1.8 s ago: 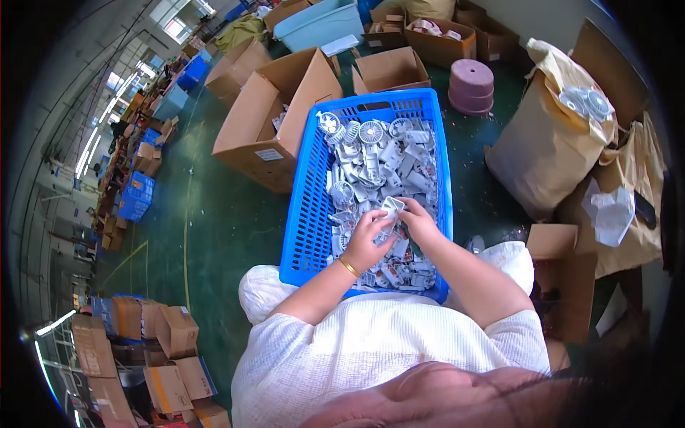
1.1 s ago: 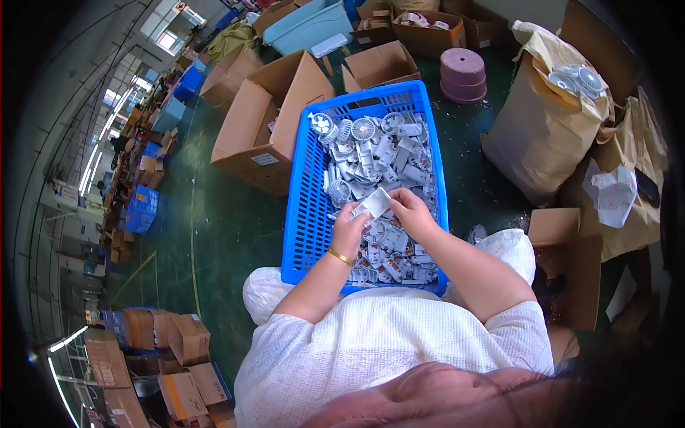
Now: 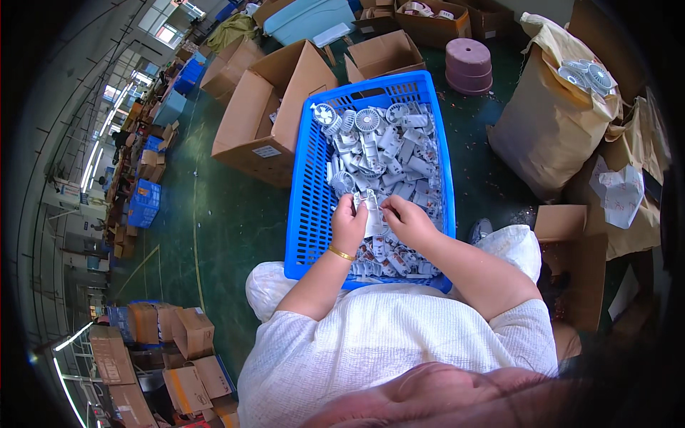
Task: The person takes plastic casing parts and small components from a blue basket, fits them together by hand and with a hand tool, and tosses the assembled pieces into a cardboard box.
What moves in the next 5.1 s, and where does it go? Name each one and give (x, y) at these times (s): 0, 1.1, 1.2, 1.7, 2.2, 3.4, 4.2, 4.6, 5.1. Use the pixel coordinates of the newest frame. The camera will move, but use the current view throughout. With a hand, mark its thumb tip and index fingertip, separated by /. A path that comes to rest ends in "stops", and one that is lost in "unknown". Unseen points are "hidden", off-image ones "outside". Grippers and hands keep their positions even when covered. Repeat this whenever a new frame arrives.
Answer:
green-handled screwdriver: (383, 211) (387, 209) (387, 210) (387, 207) (406, 214) (410, 227) (408, 237) (404, 229) (403, 196)
white plastic casing half: (368, 214) (374, 216) (374, 217) (373, 213) (390, 221) hidden hidden hidden hidden
white plastic casing half: hidden hidden hidden hidden hidden hidden hidden (394, 230) (382, 203)
left hand: (364, 202)/(361, 202) (375, 209)/(370, 206) (375, 210)/(370, 206) (371, 205)/(367, 202) (392, 226)/(395, 215) (428, 248)/(432, 238) (421, 255)/(423, 250) (396, 245)/(391, 241) (368, 198)/(370, 189)
right hand: (385, 212)/(386, 208) (390, 210)/(393, 208) (390, 210)/(392, 208) (389, 209)/(393, 207) (398, 206)/(400, 209) (398, 215)/(398, 217) (395, 217)/(394, 221) (393, 214)/(392, 218) (399, 195)/(400, 196)

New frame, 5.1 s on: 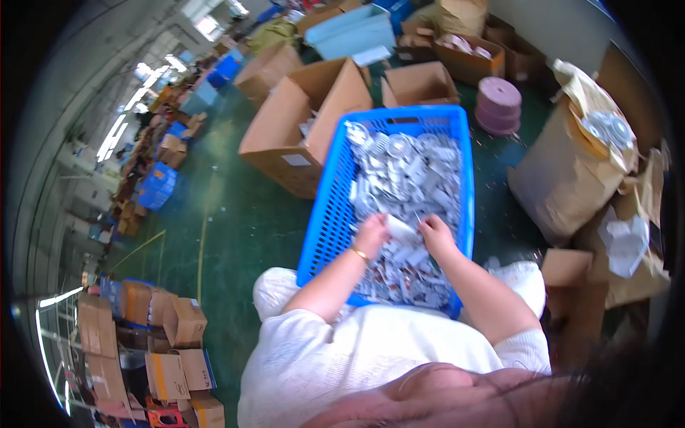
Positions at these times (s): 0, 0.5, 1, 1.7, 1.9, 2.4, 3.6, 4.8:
green-handled screwdriver: (422, 225) (429, 253) (427, 254) (407, 239) (407, 241) (409, 240) (405, 241) (435, 226)
left hand: (388, 223)/(390, 214) (389, 225)/(385, 208) (405, 243)/(404, 240) (395, 241)/(391, 233) (391, 240)/(388, 229) (398, 241)/(395, 232) (393, 241)/(392, 229) (360, 209)/(358, 208)
right hand: (419, 223)/(419, 225) (421, 230)/(413, 227) (417, 231)/(413, 227) (408, 241)/(410, 238) (407, 244)/(412, 242) (409, 245)/(412, 244) (405, 244)/(409, 245) (433, 202)/(429, 206)

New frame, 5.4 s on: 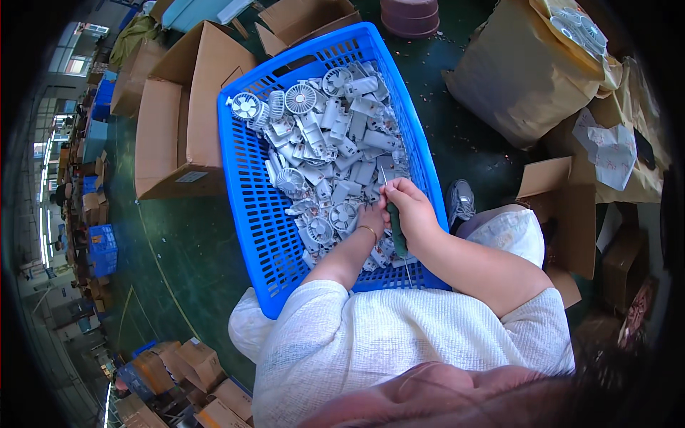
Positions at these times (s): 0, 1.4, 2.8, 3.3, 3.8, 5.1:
green-handled screwdriver: (394, 217) (347, 228) (365, 224) (397, 226) (388, 232) (364, 225)
white plastic casing half: hidden (333, 232) (169, 138) hidden hidden hidden
left hand: (385, 220)/(384, 210) (332, 236)/(328, 225) (217, 155)/(229, 150) (350, 201)/(348, 182) (356, 212)/(349, 195) (326, 227)/(324, 214)
right hand: (388, 186)/(384, 192) (349, 234)/(354, 229) (366, 228)/(368, 224) (388, 199)/(386, 201) (382, 206)/(379, 208) (352, 207)/(353, 209)

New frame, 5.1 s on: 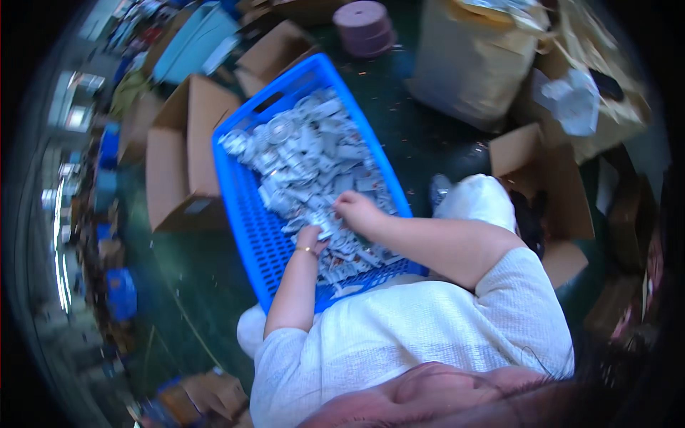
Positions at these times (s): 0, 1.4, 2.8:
right hand: (332, 207)/(333, 210) (335, 226)/(337, 222) (337, 225)/(340, 222)

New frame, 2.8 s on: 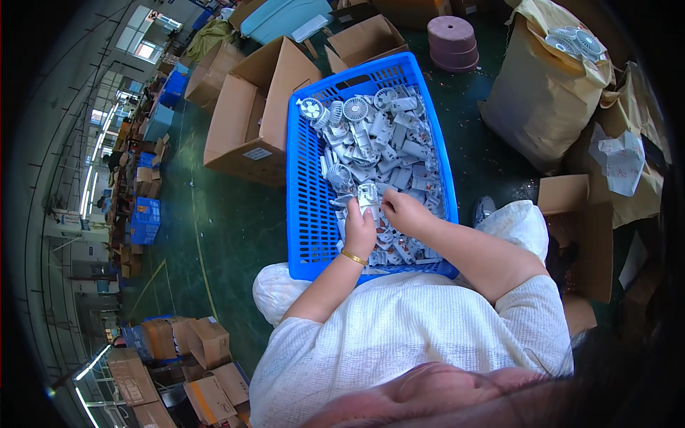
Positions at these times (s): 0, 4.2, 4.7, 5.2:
green-handled screwdriver: (383, 205) hidden hidden (609, 299)

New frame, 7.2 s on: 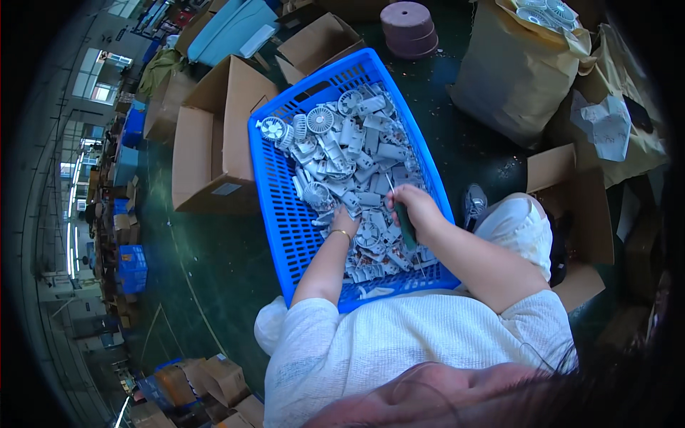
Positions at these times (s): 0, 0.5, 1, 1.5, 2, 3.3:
green-handled screwdriver: (402, 218) (402, 224) (382, 211) (370, 232) (370, 231) (369, 238)
white plastic casing half: hidden hidden (347, 211) (349, 244) (345, 241) (353, 245)
left hand: (358, 220)/(343, 205) (338, 193)/(339, 191) (336, 207)/(343, 196) (337, 229)/(359, 227) (350, 246)/(344, 230) (356, 250)/(343, 231)
right hand: (396, 194)/(391, 197) (395, 201)/(390, 205) (378, 209)/(378, 211) (368, 238)/(359, 232) (376, 231)/(374, 225) (374, 245)/(371, 242)

